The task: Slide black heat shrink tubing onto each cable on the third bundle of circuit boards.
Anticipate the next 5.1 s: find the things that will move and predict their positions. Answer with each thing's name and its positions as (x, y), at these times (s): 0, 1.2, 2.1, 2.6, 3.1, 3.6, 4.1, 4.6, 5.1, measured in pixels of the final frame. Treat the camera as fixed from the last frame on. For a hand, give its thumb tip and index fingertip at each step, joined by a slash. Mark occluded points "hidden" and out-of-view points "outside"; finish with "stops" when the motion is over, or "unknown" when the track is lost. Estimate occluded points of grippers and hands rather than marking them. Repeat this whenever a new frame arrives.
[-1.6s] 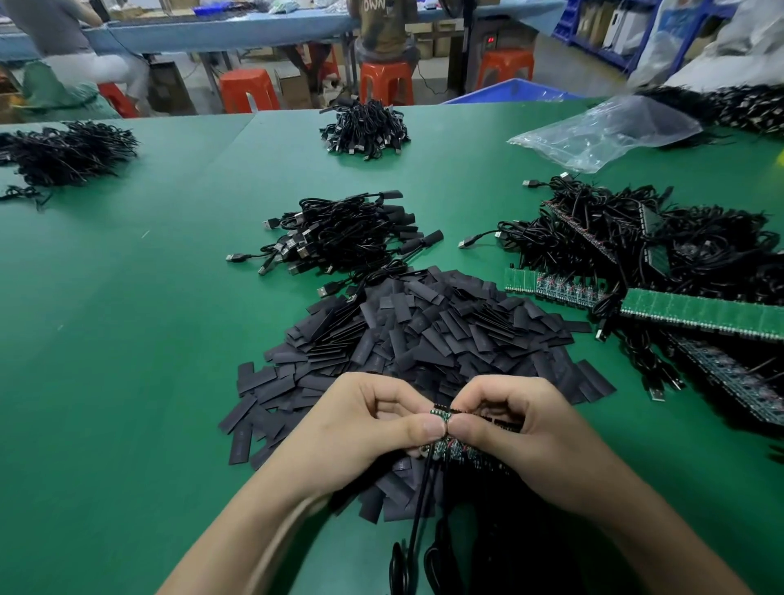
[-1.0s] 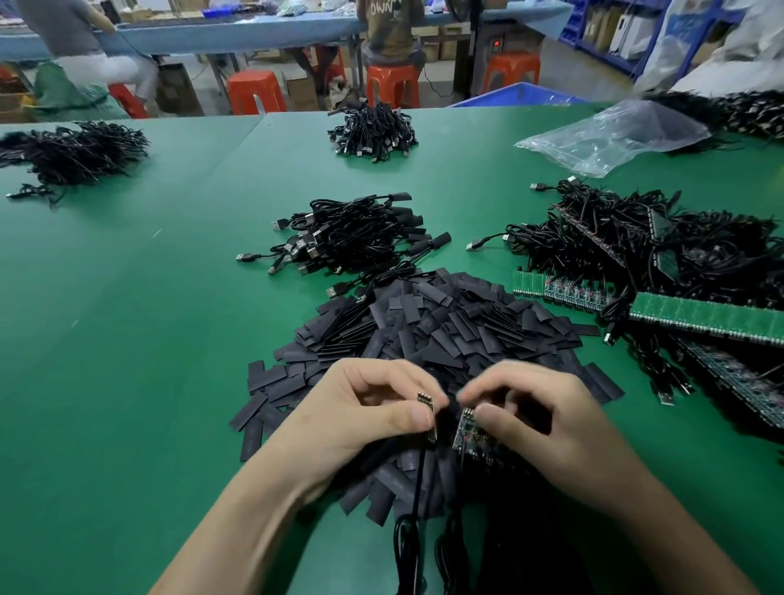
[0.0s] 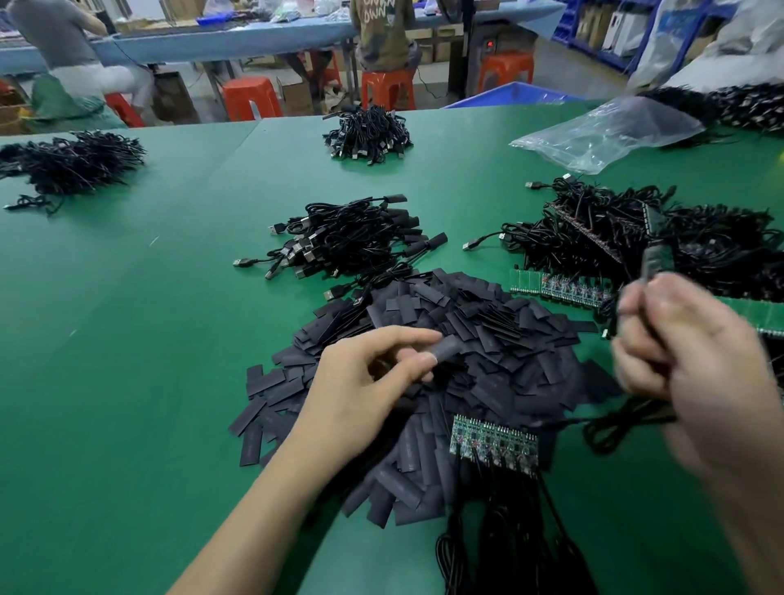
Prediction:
small circuit board with black USB cable: (658, 263) (463, 384) (463, 398) (455, 405) (453, 394) (452, 396) (451, 397) (451, 373) (446, 373)
black heat shrink tube: (441, 351) (429, 378) (440, 395) (443, 403) (441, 394) (442, 394) (442, 397) (446, 369) (440, 369)
left hand: (427, 356)/(441, 340) (436, 385)/(435, 363) (441, 398)/(445, 377) (448, 404)/(452, 384) (441, 395)/(445, 375) (443, 396)/(445, 378) (448, 398)/(450, 381) (433, 375)/(423, 354) (439, 371)/(424, 345)
right hand: (647, 280)/(619, 323) (474, 383)/(512, 430) (474, 400)/(479, 432) (466, 409)/(477, 442) (466, 401)/(469, 426) (465, 404)/(467, 428) (464, 403)/(462, 428) (470, 383)/(459, 407) (464, 382)/(459, 405)

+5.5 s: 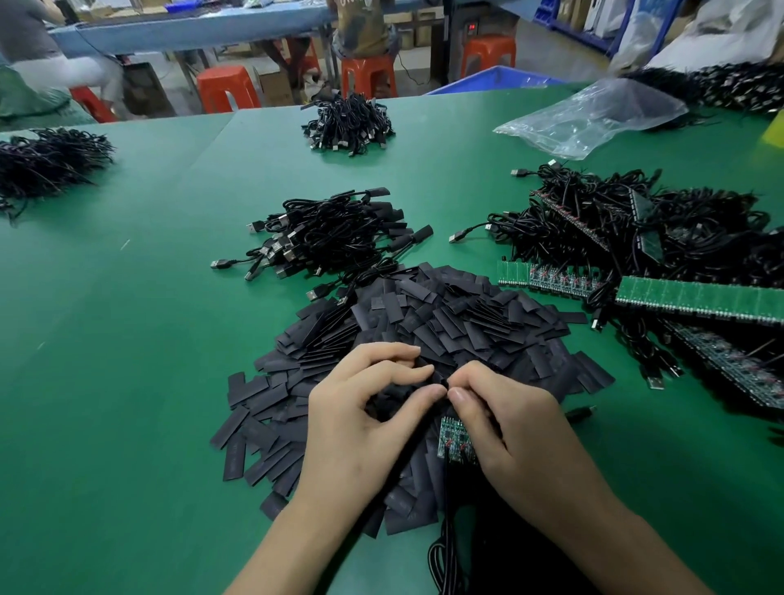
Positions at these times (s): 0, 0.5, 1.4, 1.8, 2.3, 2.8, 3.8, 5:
strip of green circuit boards with black cables: (457, 440) (457, 440) (457, 440) (457, 440) (457, 440) (457, 440) (457, 440) (470, 449)
small circuit board with black USB cable: (435, 378) (437, 387) (438, 364) (437, 366) (446, 361) (445, 360) (362, 161) hidden
black heat shrink tube: (428, 374) (426, 383) (432, 360) (431, 362) (442, 357) (442, 356) hidden hidden
left hand: (434, 387)/(427, 376) (431, 392)/(432, 391) (407, 366)/(408, 347) (410, 369)/(409, 341) (415, 370)/(421, 332) (421, 371)/(413, 323) (427, 370)/(442, 359) (438, 392)/(439, 395)
right hand: (454, 390)/(451, 410) (449, 394)/(449, 408) (458, 380)/(457, 401) (458, 380)/(455, 404) (467, 375)/(458, 398) (468, 372)/(456, 398) (349, 161)/(336, 159) (438, 468)/(462, 418)

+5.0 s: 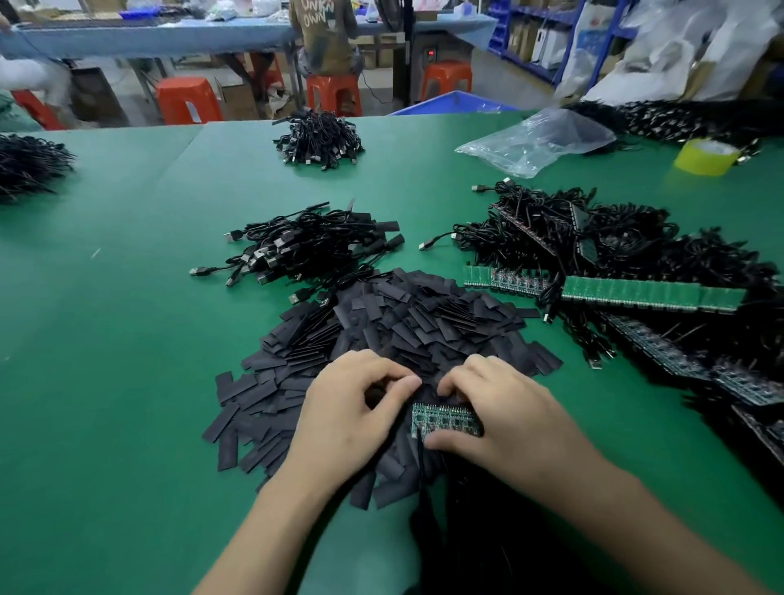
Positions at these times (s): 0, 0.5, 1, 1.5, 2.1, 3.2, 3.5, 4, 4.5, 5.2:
strip of green circuit boards with black cables: (446, 421) (453, 403) (442, 387) (451, 388) (467, 404) stops
small circuit board with black USB cable: (418, 420) (425, 405) (411, 393) (412, 397) (408, 372) (405, 328) (400, 316) (405, 339) (405, 339) (414, 361)
left hand: (417, 376)/(417, 380) (431, 401)/(424, 406) (413, 383)/(416, 391) (411, 384)/(417, 391) (396, 356)/(408, 362) (377, 349)/(387, 332) (383, 352)/(380, 332) (384, 354)/(381, 335) (385, 352)/(382, 335) (396, 365)/(394, 348)
right hand: (419, 441)/(438, 399) (425, 425)/(445, 403) (417, 395)/(418, 394) (420, 397)/(418, 394) (401, 394)/(403, 413) (397, 339)/(400, 353) (398, 320)/(403, 351) (411, 335)/(431, 366) (410, 337)/(433, 369) (416, 356)/(442, 384)

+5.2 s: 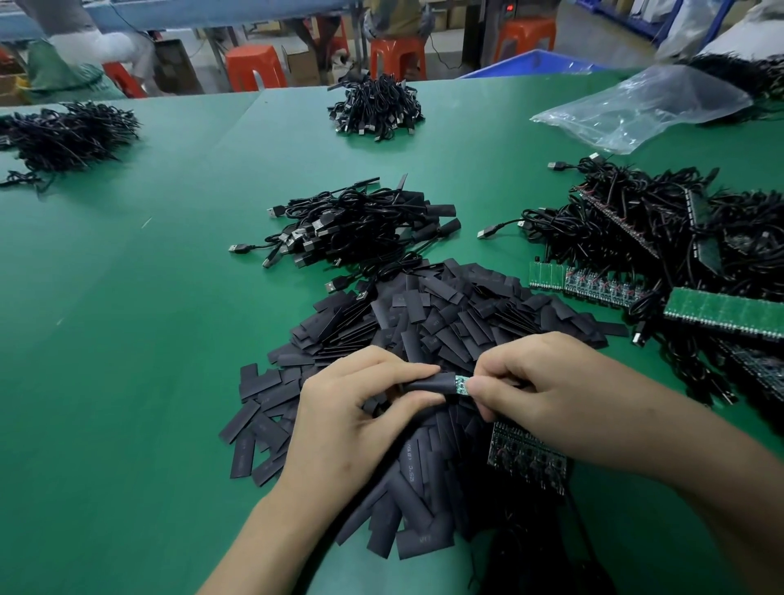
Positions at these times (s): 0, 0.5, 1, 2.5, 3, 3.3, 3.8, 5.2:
small circuit board with black USB cable: (459, 385) (463, 399) (454, 405) (437, 382) (435, 385) (435, 386) (434, 371) (444, 105)
black heat shrink tube: (430, 383) (441, 399) (441, 405) (423, 383) (425, 386) (426, 388) (426, 369) (446, 104)
left hand: (436, 388)/(435, 365) (443, 402)/(445, 374) (462, 409)/(463, 383) (440, 389)/(440, 368) (441, 390)/(438, 364) (438, 391)/(438, 367) (431, 379)/(416, 337) (432, 371)/(442, 357)
right hand: (462, 380)/(493, 420) (464, 394)/(493, 434) (455, 400)/(477, 435) (451, 377)/(455, 407) (452, 381)/(454, 408) (452, 384)/(453, 413) (458, 374)/(454, 401) (402, 114)/(398, 131)

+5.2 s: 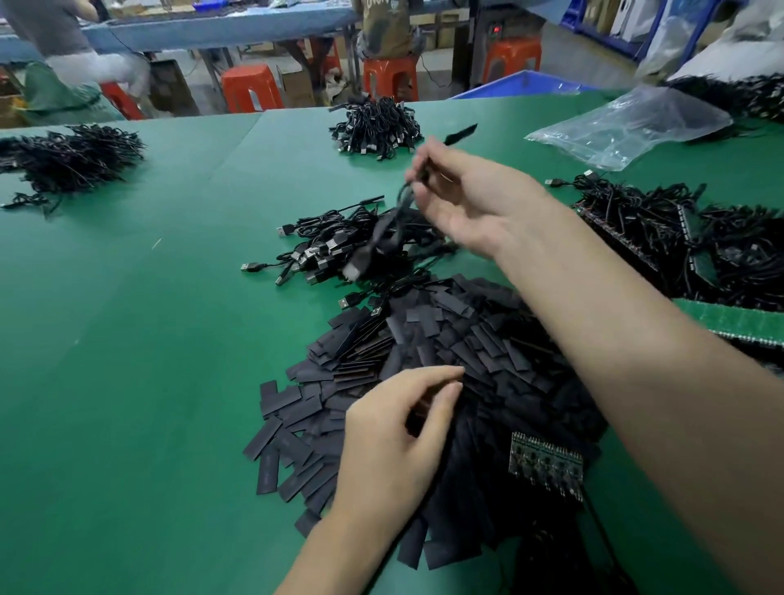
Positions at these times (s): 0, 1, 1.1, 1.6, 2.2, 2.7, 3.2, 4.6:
strip of green circuit boards with black cables: (546, 465) (546, 465) (543, 463) (538, 440) (518, 425) (519, 449) hidden (495, 445)
small circuit board with black USB cable: hidden (518, 458) (519, 453) (511, 439) (485, 427) (490, 446) (509, 444) (636, 352)
left hand: (453, 385)/(462, 371) (502, 433)/(492, 402) (518, 456)/(502, 412) (524, 454)/(508, 445) (484, 441)/(486, 436) (510, 459)/(498, 447) (514, 469)/(498, 451) (480, 338)/(473, 338)
right hand: (418, 143)/(416, 158) (502, 404)/(503, 396) (518, 462)/(523, 434) (519, 456)/(529, 442) (490, 430)/(498, 422) (507, 449)/(505, 438) (502, 478)/(473, 432) (614, 406)/(581, 389)

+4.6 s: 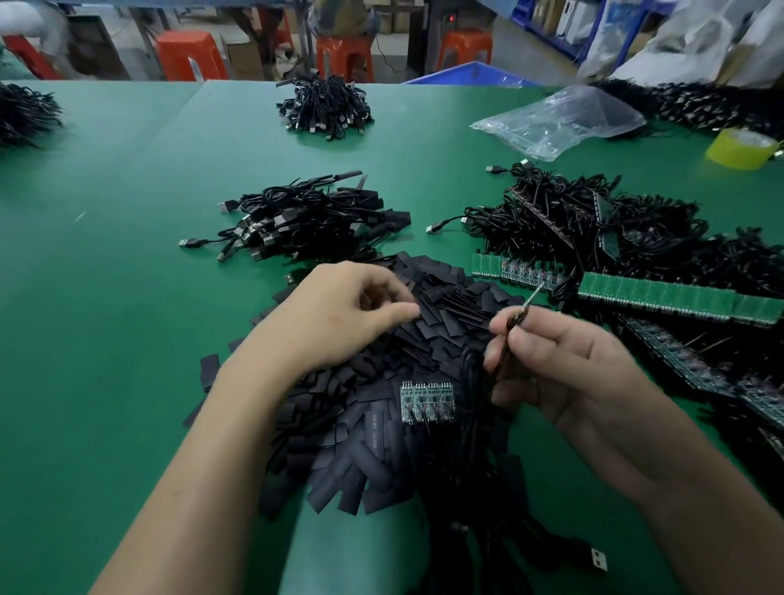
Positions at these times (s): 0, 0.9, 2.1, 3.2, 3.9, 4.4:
small circuit board with black USB cable: (530, 301) (426, 228) (433, 252) (436, 272) (442, 276) (440, 259)
black heat shrink tube: hidden (393, 280) (389, 239) (395, 264) (407, 272) (407, 252)
left hand: (415, 305)/(410, 305) (382, 274)/(397, 285) (408, 252)/(406, 228) (423, 278)/(419, 248) (431, 294)/(431, 264) (430, 264)/(424, 240)
right hand: (514, 348)/(490, 337) (428, 210)/(417, 278) (449, 250)/(490, 289) (443, 267)/(486, 301) (445, 270)/(490, 304) (447, 254)/(443, 291)

